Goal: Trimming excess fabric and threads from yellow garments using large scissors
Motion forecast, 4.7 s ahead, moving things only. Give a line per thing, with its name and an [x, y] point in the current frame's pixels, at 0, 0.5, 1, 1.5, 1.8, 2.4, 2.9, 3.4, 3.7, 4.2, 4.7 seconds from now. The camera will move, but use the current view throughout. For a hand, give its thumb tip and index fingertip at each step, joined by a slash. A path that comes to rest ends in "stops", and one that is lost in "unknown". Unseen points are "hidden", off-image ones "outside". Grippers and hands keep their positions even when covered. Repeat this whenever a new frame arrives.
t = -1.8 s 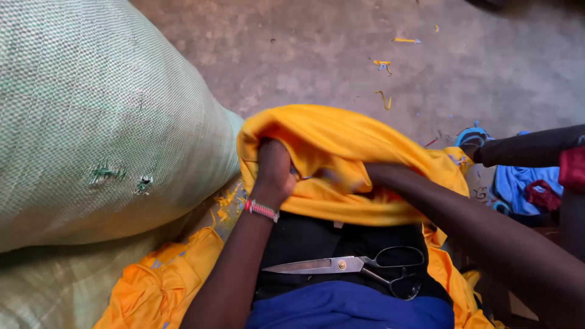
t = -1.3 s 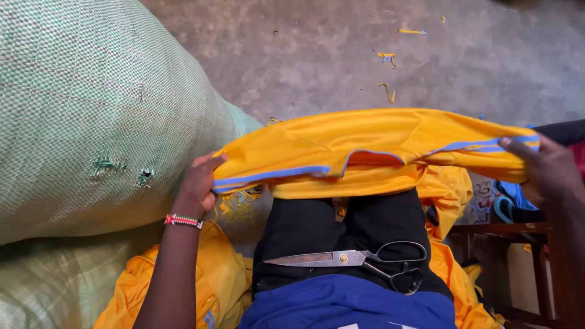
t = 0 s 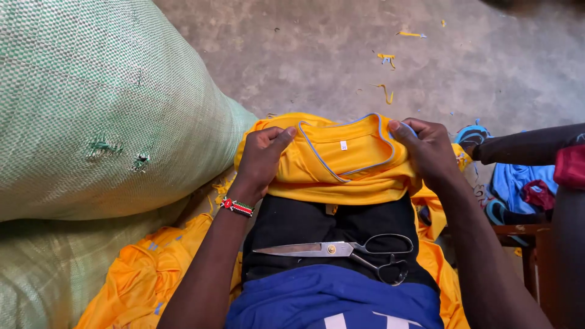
yellow jersey with light blue stripes: [340, 160] [308, 157] outside [159, 309] [166, 281] hidden hidden hidden hidden hidden hidden
yellow garment with navy trim: hidden hidden hidden hidden hidden [393, 172] [393, 172] [420, 210] [421, 205] [444, 217] [413, 193]
left hand: [292, 130]/[292, 143] [298, 171]/[290, 139] outside outside [150, 280]/[139, 285] [280, 134]/[275, 119] [308, 121]/[301, 111] [314, 124]/[307, 117] [320, 126]/[310, 117] [328, 123]/[317, 116] [333, 120]/[322, 114]
right hand: [395, 125]/[396, 141] [298, 136]/[293, 132] [323, 138]/[318, 130] [410, 146]/[407, 142] [432, 189]/[427, 188] [420, 242]/[419, 243] [397, 208]/[396, 210] [411, 213]/[409, 214] [415, 214]/[411, 212] [471, 256]/[479, 252] [435, 203]/[433, 200]

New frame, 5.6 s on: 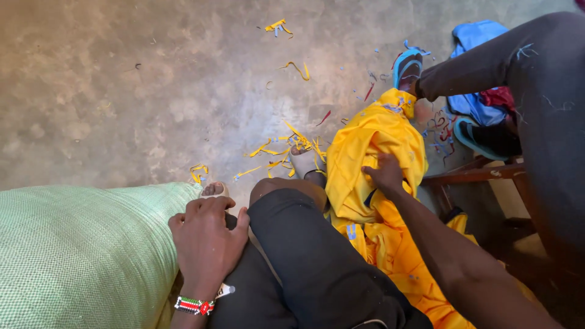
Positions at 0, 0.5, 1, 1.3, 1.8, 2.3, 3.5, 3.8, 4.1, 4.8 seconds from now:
yellow jersey: [379, 155] [382, 175] [416, 204] [451, 208] [565, 228] [568, 246] outside [245, 321] outside outside
left hand: [244, 214]/[231, 207] [243, 215]/[231, 207] [247, 212]/[235, 211] [250, 213]/[239, 212] [250, 213]/[241, 211] [442, 260]/[460, 222] outside outside outside outside
right hand: [366, 170]/[377, 163] [389, 192]/[400, 192] [488, 241]/[497, 236] [560, 251]/[571, 248] outside outside outside/[232, 297] [275, 324]/[253, 297] outside/[218, 304] [291, 313]/[287, 304]

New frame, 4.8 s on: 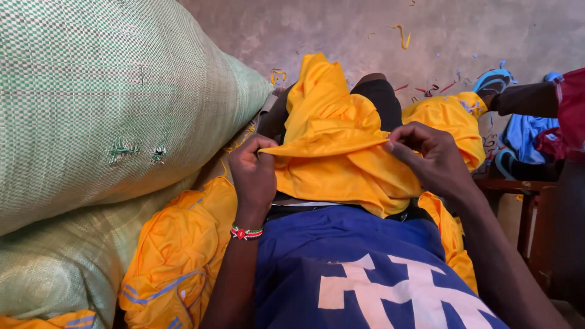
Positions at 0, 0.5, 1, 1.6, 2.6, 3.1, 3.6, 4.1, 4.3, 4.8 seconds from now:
yellow jersey: [340, 146] [347, 152] [353, 156] [356, 132] [355, 130] [363, 138] [354, 137] [355, 131] [350, 126] [352, 118]
large metal scissors: [368, 198] [368, 198] [368, 198] [368, 198] [341, 207] [338, 209] [450, 208] [439, 177] [425, 172] [413, 170]
left hand: [269, 153]/[279, 152] [265, 151]/[275, 150] [311, 163]/[314, 154] [267, 131]/[273, 108] [278, 129]/[272, 114] [343, 163]/[342, 155] [357, 180]/[361, 171] [379, 167]/[379, 163] [368, 171]/[364, 156] [365, 170]/[359, 160]
right hand: [390, 147]/[390, 140] [430, 116]/[430, 110] [405, 157]/[413, 106] [484, 135]/[483, 111] [403, 232]/[395, 211] [380, 218]/[375, 213] [479, 251]/[492, 229] [457, 222]/[483, 205] [444, 216]/[472, 196] [430, 216]/[462, 194]

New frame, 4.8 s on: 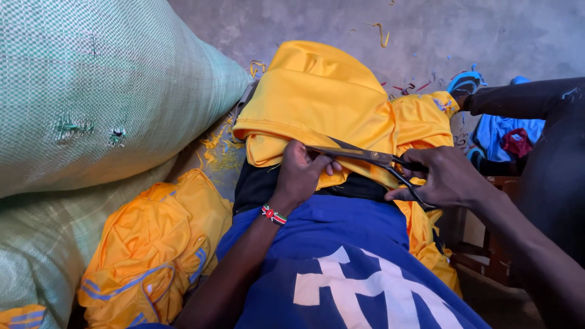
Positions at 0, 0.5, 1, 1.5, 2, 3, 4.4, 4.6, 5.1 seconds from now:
large metal scissors: [376, 157] [373, 157] [368, 158] [362, 157] [363, 160] [349, 156] [347, 155] stops
left hand: [329, 157]/[324, 147] [335, 155]/[335, 153] [338, 154]/[334, 154] [320, 150]/[311, 134] [325, 157]/[312, 138] [312, 154]/[297, 134] [303, 154]/[295, 141] [305, 155]/[298, 144] [277, 137]/[276, 134]
right hand: [391, 201]/[421, 179] [390, 204]/[423, 183] [382, 200]/[405, 180] [375, 203]/[397, 180] [375, 204]/[400, 182] [369, 205]/[387, 179] [371, 201]/[387, 174] [367, 202]/[383, 177] [367, 192]/[391, 173]

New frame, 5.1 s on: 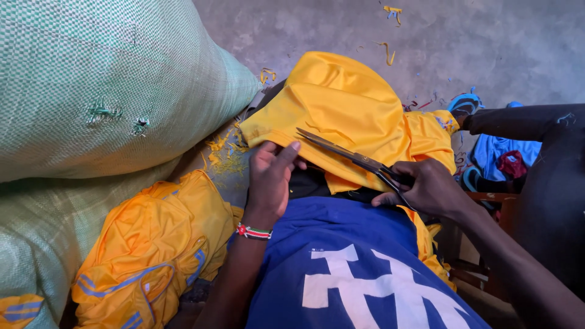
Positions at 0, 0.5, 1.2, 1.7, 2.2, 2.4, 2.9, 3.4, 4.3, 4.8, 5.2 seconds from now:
large metal scissors: [364, 162] [357, 154] [352, 156] [348, 156] [352, 155] [351, 155] [352, 157] [348, 154] [356, 156] [357, 161] [356, 162]
left hand: [298, 142]/[296, 138] [303, 143]/[284, 125] [316, 154]/[302, 134] [320, 150]/[306, 133] [312, 144]/[301, 120] [311, 148]/[304, 127] [318, 146]/[308, 129] [319, 152]/[311, 134] [313, 151]/[311, 132] [328, 162]/[316, 134] [324, 164]/[316, 140]
right hand: [378, 203]/[403, 186] [371, 201]/[395, 182] [362, 204]/[383, 179] [358, 205]/[382, 184] [357, 208]/[381, 181] [358, 212]/[377, 177] [361, 210]/[386, 186] [359, 211]/[379, 181] [363, 209]/[386, 182] [366, 216]/[386, 184] [363, 216]/[385, 187]

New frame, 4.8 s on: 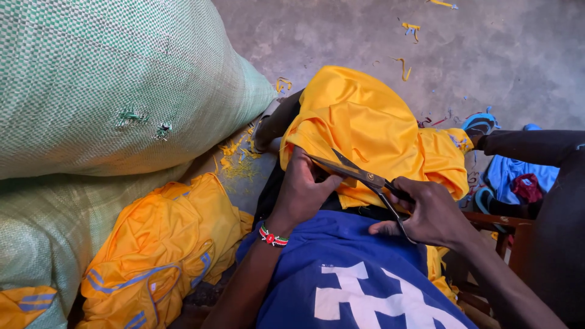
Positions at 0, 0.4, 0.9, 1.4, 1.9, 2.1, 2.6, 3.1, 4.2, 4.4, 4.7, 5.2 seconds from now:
yellow jersey: [356, 131] [357, 131] [359, 131] [357, 132] [355, 131] [357, 131] [346, 133] [350, 139] stops
large metal scissors: [370, 178] [369, 179] [373, 179] [371, 180] [371, 184] [383, 194] [373, 132] [411, 113] [399, 169] [408, 195] [401, 190] [392, 191]
left hand: [342, 178]/[331, 150] [338, 180]/[330, 155] [348, 176]/[337, 152] [341, 176]/[333, 148] [345, 172]/[336, 150] [332, 172]/[327, 154] [351, 180]/[361, 161] [288, 155]/[292, 155] [330, 168]/[324, 158] [322, 165]/[313, 148] [327, 170]/[321, 154] [329, 172]/[324, 144]
right hand: [376, 234]/[398, 203] [374, 234]/[397, 206] [381, 231]/[406, 212] [376, 234]/[400, 208] [378, 233]/[403, 216] [391, 243]/[416, 221] [358, 168]/[375, 168] [398, 170]/[405, 163] [391, 211]/[414, 208] [410, 237]/[438, 229] [407, 234]/[437, 224] [397, 234]/[427, 226]

